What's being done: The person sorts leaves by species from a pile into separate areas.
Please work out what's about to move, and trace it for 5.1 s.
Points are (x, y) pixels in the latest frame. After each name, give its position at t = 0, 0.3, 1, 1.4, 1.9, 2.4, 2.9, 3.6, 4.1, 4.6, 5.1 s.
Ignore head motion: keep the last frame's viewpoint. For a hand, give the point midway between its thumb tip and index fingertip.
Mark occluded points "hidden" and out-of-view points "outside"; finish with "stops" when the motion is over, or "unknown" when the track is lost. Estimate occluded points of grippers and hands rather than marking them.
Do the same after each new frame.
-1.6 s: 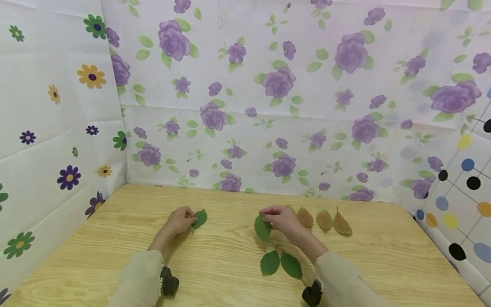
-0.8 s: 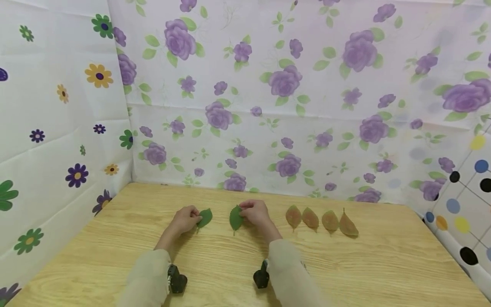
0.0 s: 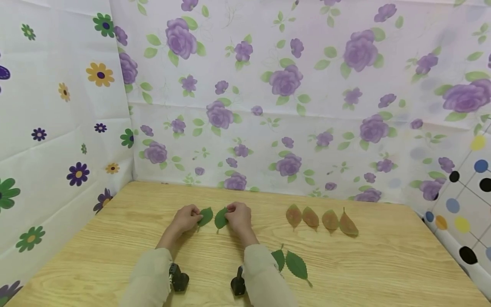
left hand: (199, 215) (199, 215) (199, 215) (199, 215) (199, 214) (199, 211) (198, 206) (256, 230) (270, 250) (275, 256) (269, 252)
right hand: (225, 211) (224, 211) (226, 201) (244, 202) (279, 236) (292, 263) (293, 267) (293, 267) (292, 269) stops

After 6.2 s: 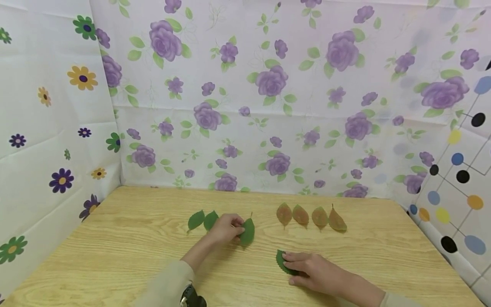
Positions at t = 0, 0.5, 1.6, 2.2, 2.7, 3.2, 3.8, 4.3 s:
broad green serrated leaf: (247, 232) (230, 218) stops
dark green serrated leaf: (286, 263) (286, 263) (288, 261) (290, 257) (282, 249) (260, 228) (246, 219) (243, 221)
left hand: (242, 226) (225, 214) stops
right hand: (281, 268) (282, 265) (283, 260) (284, 253) (276, 242) (256, 220) (246, 212) (243, 216)

